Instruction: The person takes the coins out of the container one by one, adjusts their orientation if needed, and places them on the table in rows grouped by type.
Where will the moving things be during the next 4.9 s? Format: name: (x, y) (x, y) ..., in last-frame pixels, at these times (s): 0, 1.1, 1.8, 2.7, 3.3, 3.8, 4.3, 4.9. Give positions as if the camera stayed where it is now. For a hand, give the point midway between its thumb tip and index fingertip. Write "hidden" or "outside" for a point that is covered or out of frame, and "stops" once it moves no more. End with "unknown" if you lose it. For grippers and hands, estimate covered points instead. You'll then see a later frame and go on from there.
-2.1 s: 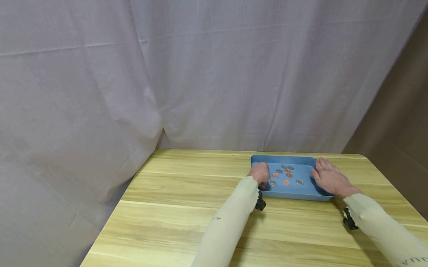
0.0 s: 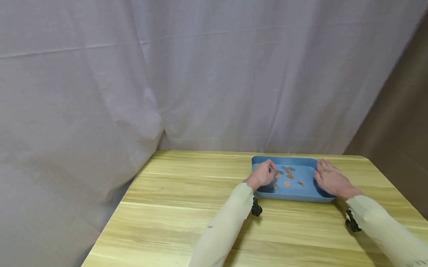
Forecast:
small copper coin: hidden (256, 168) (237, 169) (216, 174) (204, 178) (201, 178) (201, 178) hidden
left hand: (282, 171) (262, 165) (245, 165) (224, 169) (212, 173) (209, 175) (208, 175) (211, 171)

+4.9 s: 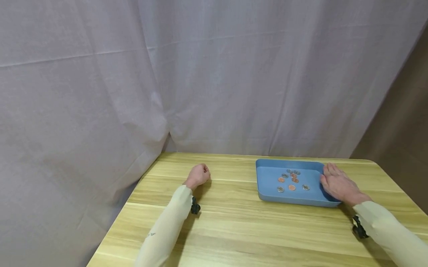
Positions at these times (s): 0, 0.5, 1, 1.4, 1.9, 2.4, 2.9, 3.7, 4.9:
left hand: (215, 173) (223, 170) (235, 168) (246, 169) (259, 172) (276, 174) (289, 180) (288, 189) (291, 188)

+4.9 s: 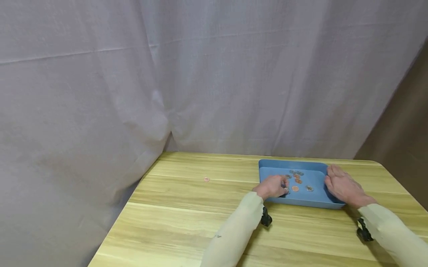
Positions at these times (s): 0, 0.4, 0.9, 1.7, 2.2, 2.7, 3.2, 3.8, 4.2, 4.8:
silver coin: (286, 189) (288, 184) (281, 179) (267, 175) (253, 177) (240, 181) (228, 180) (220, 180) stops
left hand: (294, 189) (292, 182) (287, 175) (272, 172) (258, 175) (246, 178) (232, 177) (226, 178) stops

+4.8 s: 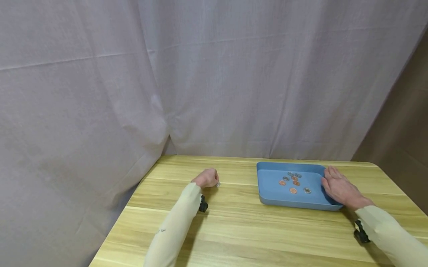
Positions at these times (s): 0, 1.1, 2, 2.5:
left hand: (224, 183) (237, 176) (261, 172) (273, 172)

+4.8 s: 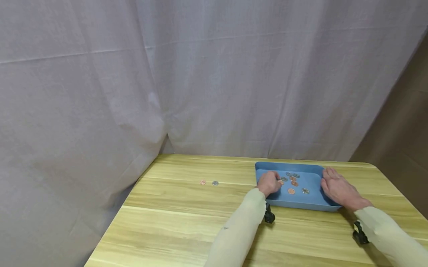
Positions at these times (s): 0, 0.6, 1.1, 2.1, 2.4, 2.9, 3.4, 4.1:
copper coin: (281, 182) (281, 181) (281, 181) (280, 180) (273, 179) (262, 177) (248, 178) (226, 177)
left hand: (288, 180) (285, 182) (286, 181) (284, 178) (276, 175) (266, 174) (253, 175) (234, 177)

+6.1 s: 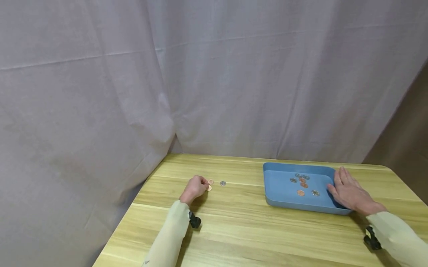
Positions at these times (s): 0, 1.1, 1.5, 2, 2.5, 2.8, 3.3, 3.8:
left hand: (216, 186) (217, 182) (227, 181) (244, 181) (266, 180) (274, 183) (286, 184) (298, 188)

